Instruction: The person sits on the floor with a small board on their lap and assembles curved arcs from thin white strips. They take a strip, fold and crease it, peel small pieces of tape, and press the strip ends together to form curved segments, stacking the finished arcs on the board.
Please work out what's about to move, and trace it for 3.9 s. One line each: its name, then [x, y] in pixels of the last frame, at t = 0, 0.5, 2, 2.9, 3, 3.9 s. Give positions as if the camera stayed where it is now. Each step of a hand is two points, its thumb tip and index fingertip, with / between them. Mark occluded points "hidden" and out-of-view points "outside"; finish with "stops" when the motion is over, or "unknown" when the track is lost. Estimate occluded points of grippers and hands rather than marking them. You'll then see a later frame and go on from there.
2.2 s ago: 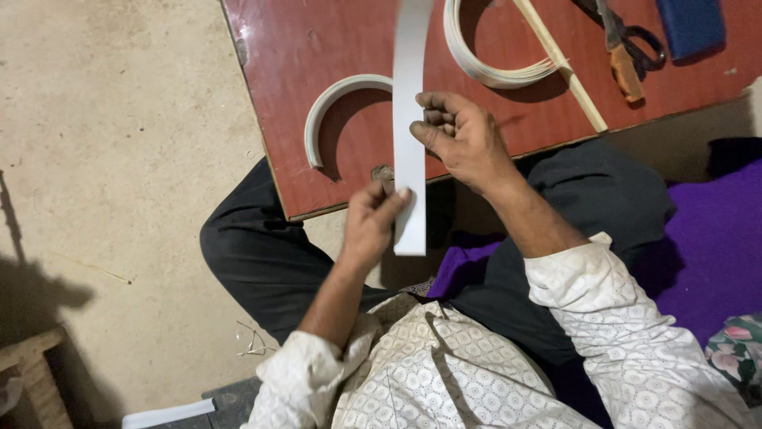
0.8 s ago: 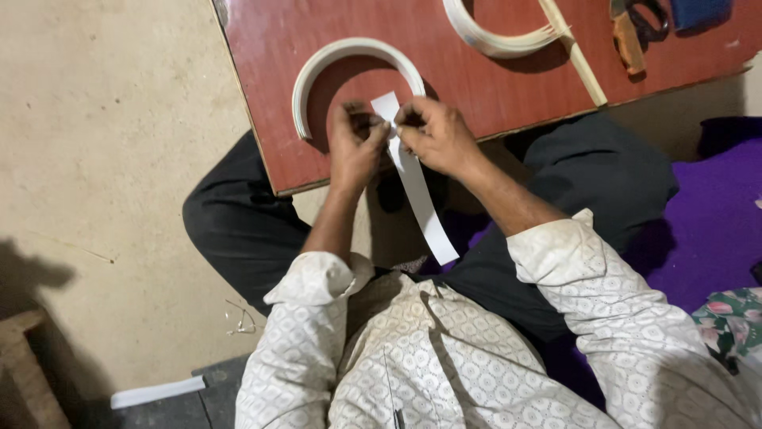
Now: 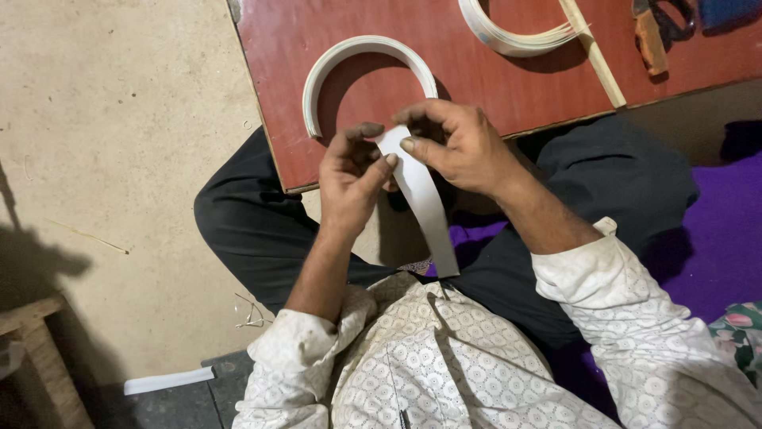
white paper strip with blue marks: [423, 199] [417, 214] [429, 217] [395, 207] [420, 203] [435, 264]
left hand: [388, 160]/[377, 139] [382, 181]/[388, 172] [405, 184]/[396, 166] [339, 171]/[339, 175] [348, 175]/[355, 173] [393, 202]/[383, 200]
right hand: [409, 145]/[401, 122] [409, 168]/[398, 156] [415, 170]/[412, 163] [440, 120]/[441, 114] [439, 125]/[431, 118] [408, 196]/[395, 185]

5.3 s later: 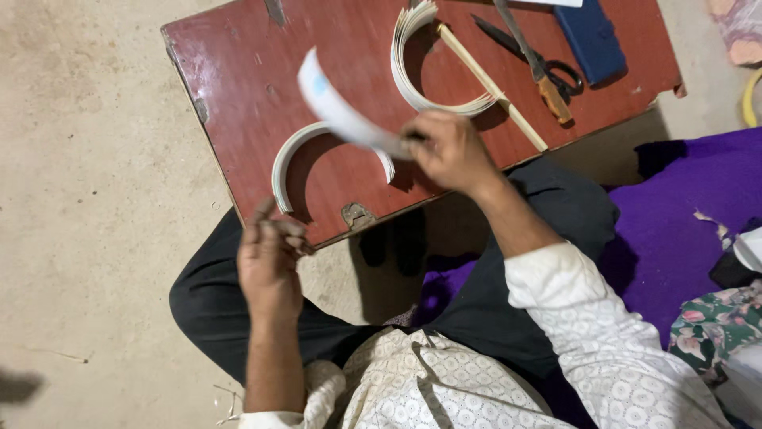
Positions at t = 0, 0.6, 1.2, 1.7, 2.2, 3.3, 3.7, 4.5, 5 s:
white paper strip with blue marks: [348, 119] [390, 67] hidden hidden hidden hidden hidden hidden hidden
white paper strip with blue marks: hidden hidden hidden hidden hidden [296, 165] [304, 232] [378, 277] [384, 280]
left hand: [269, 223]/[276, 201] [327, 258]/[327, 246] [343, 184]/[345, 190] [373, 137]/[371, 157] [370, 143]/[370, 158] [340, 225]/[322, 205] [273, 212]/[292, 203] [341, 240]/[341, 230] [348, 245]/[344, 234]
right hand: [407, 146]/[409, 134] [413, 98]/[424, 87] [368, 167]/[377, 149] [403, 125]/[409, 120] [405, 133]/[413, 127] [362, 211]/[361, 200] [342, 292]/[345, 261] [361, 229]/[347, 218] [365, 234]/[355, 225]

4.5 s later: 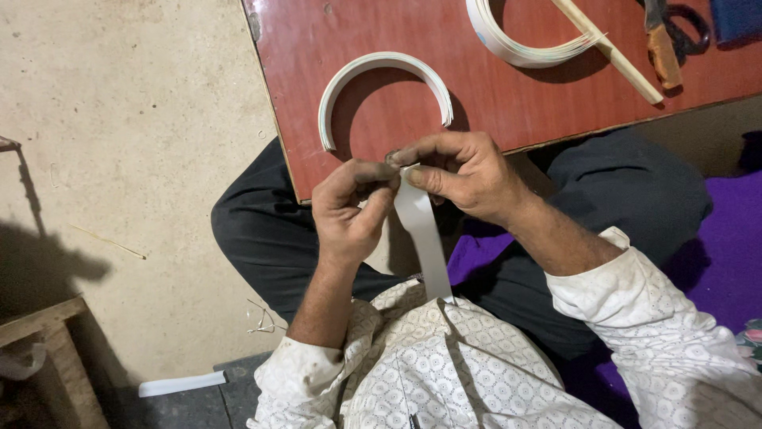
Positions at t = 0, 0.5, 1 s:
left hand: [390, 185]/[392, 175] [397, 192]/[394, 179] [399, 200]/[395, 185]
right hand: [413, 176]/[400, 163] [417, 182]/[408, 172] [417, 187]/[413, 177]

